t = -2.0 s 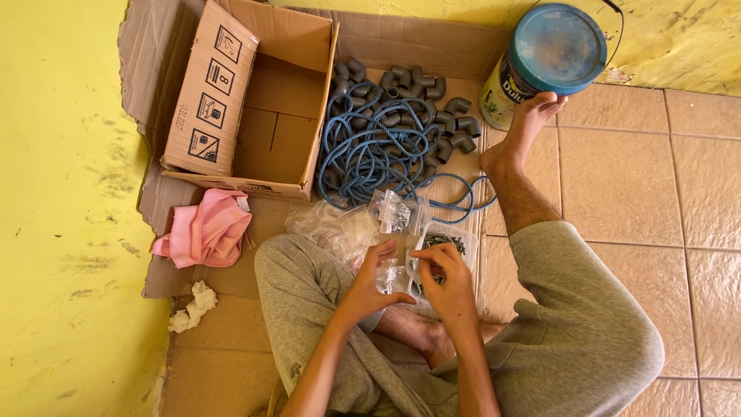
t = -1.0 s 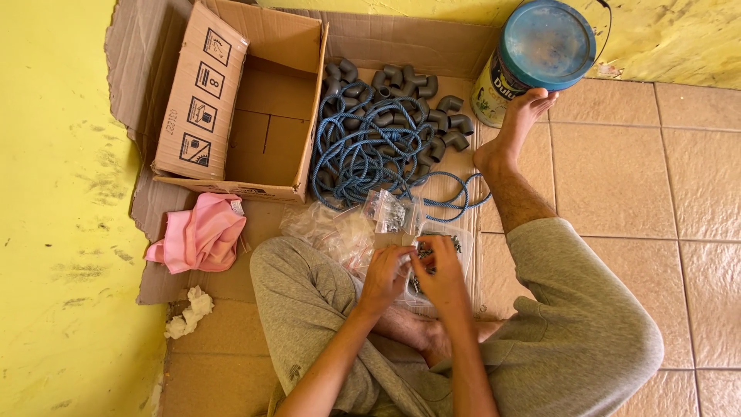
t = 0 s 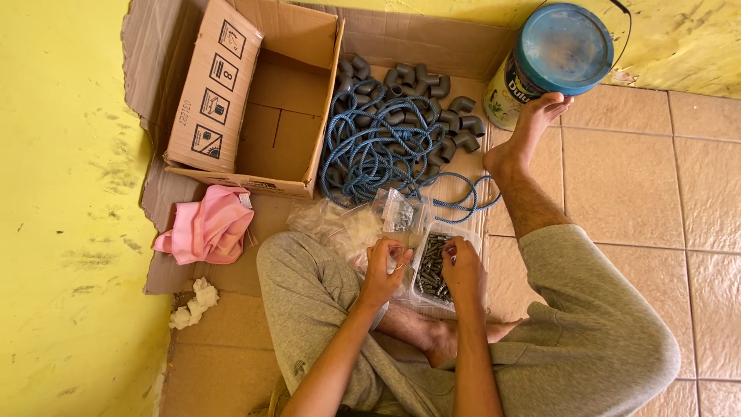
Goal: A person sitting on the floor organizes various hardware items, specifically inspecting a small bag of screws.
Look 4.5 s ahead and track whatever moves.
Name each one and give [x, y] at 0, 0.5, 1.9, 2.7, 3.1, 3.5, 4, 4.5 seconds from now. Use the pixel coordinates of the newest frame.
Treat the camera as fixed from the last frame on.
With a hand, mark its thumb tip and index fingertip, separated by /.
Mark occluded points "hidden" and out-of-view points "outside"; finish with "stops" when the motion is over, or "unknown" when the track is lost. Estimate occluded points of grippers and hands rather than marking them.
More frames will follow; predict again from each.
right hand: [445, 257]/[446, 253] [421, 274]/[427, 254] [441, 240]/[444, 244] [431, 266]/[426, 248] [430, 279]/[432, 273] [428, 265]/[437, 247] [437, 279]/[438, 272] [433, 267]/[436, 257]

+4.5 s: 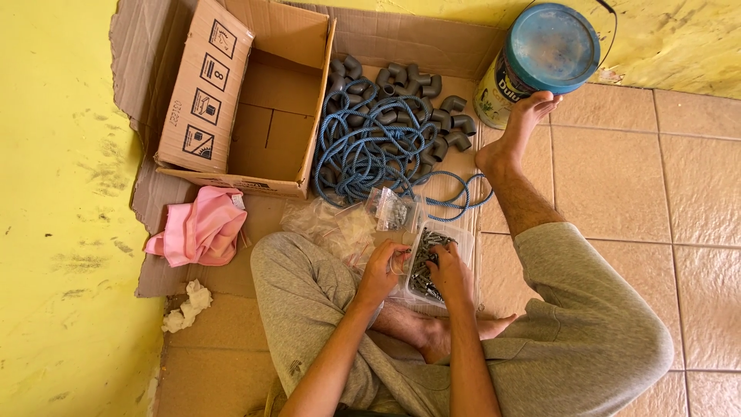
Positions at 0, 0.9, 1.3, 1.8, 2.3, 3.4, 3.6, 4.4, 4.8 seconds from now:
small clear zip bag: [397, 264] [396, 266] [380, 273] [398, 277] [398, 282] stops
metal screw: hidden [446, 237] [472, 249] [433, 253] [433, 263] [429, 269] stops
left hand: [408, 254]/[410, 250] [406, 254]/[413, 249] [399, 268]/[397, 247] [423, 272]/[424, 252] [425, 280]/[427, 263] [421, 282]/[425, 265] [422, 277]/[425, 263] stops
right hand: [429, 265]/[432, 255] [450, 244]/[449, 241] [478, 257]/[485, 242] [441, 268]/[441, 256] [436, 278]/[438, 261] [429, 282]/[426, 261] [431, 281]/[427, 262] [431, 277]/[432, 257] [425, 278]/[433, 267]

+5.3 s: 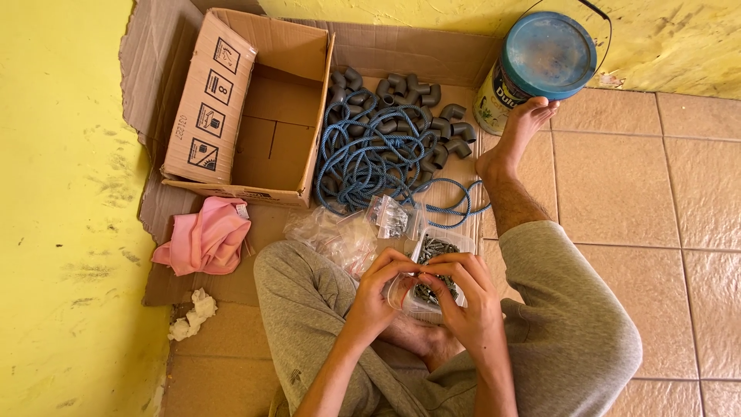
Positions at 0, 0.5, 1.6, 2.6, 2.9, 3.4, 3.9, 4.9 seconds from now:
small clear zip bag: [397, 291] [395, 290] [399, 290] [395, 286] [396, 286] [385, 286] stops
left hand: [422, 284]/[427, 272] [421, 283]/[422, 271] [420, 284]/[425, 273] [419, 281]/[421, 264] [429, 282]/[420, 264] [413, 279]/[409, 261] [410, 264]/[404, 274] [408, 272]/[400, 260]
right hand: [424, 281]/[424, 270] [420, 283]/[417, 270] [417, 284]/[420, 260] [437, 265]/[436, 259] [439, 260]/[438, 256] [437, 262]/[436, 262] [432, 267]/[430, 257] [432, 265]/[439, 253]

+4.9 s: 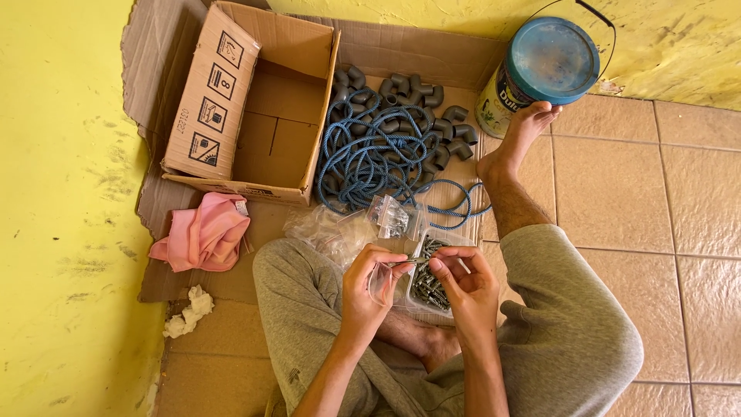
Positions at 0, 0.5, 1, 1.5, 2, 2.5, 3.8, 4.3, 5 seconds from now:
gray plastic wall plug: [418, 261] [417, 260] [421, 265] [426, 271] [420, 276] [423, 276] [422, 275] [424, 271] [416, 270]
left hand: [410, 271]/[403, 259] [410, 272]/[404, 257] [408, 275]/[408, 262] [410, 285]/[413, 269] [404, 280]/[406, 272] [404, 284]/[411, 268] [407, 284]/[411, 269] [406, 283]/[412, 265] [412, 282]/[416, 266]
right hand: [433, 265]/[441, 254] [433, 268]/[439, 256] [435, 273]/[438, 253] [438, 268]/[442, 273] [430, 278]/[429, 290] [434, 278]/[432, 287] [430, 277]/[429, 284] [441, 271]/[434, 290] [437, 274]/[431, 266]

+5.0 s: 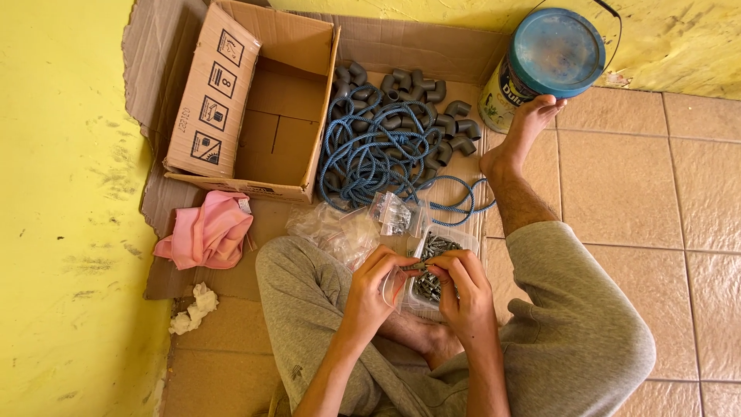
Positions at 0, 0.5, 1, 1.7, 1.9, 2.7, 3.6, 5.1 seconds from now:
small clear zip bag: [393, 287] [394, 285] [401, 284] [406, 285] [404, 286] [401, 281] [402, 285] [435, 251]
left hand: [413, 280]/[417, 264] [419, 280]/[418, 270] [426, 279]/[426, 273] [430, 280]/[427, 272] [431, 279]/[430, 267] [425, 280]/[425, 264] [426, 307]/[432, 261] [426, 282]/[425, 265]
right hand: [438, 272]/[431, 263] [413, 280]/[412, 262] [423, 278]/[433, 245] [431, 280]/[434, 270] [413, 290]/[423, 279] [429, 276]/[438, 264] [411, 288]/[407, 279] [447, 259]/[465, 256]

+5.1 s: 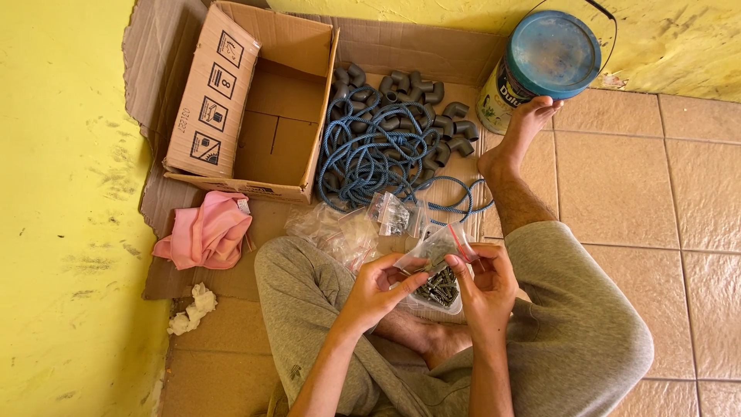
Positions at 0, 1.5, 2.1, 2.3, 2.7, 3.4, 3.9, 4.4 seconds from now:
small clear zip bag: [434, 250] [431, 255] [399, 268] [389, 258] [386, 262] [388, 264] stops
left hand: [425, 281]/[425, 264] [427, 282]/[427, 271] [421, 298]/[403, 229] [403, 260]/[395, 231] [399, 257]/[391, 235] [398, 257]/[393, 236] [391, 258]/[404, 248] [390, 253]/[399, 250]
right hand: [447, 258]/[464, 255] [441, 257]/[441, 257] [409, 269]/[398, 269] [424, 251]/[413, 250] [427, 267]/[434, 249] [433, 252]/[432, 246] [400, 260]/[404, 251] [426, 265]/[435, 244]

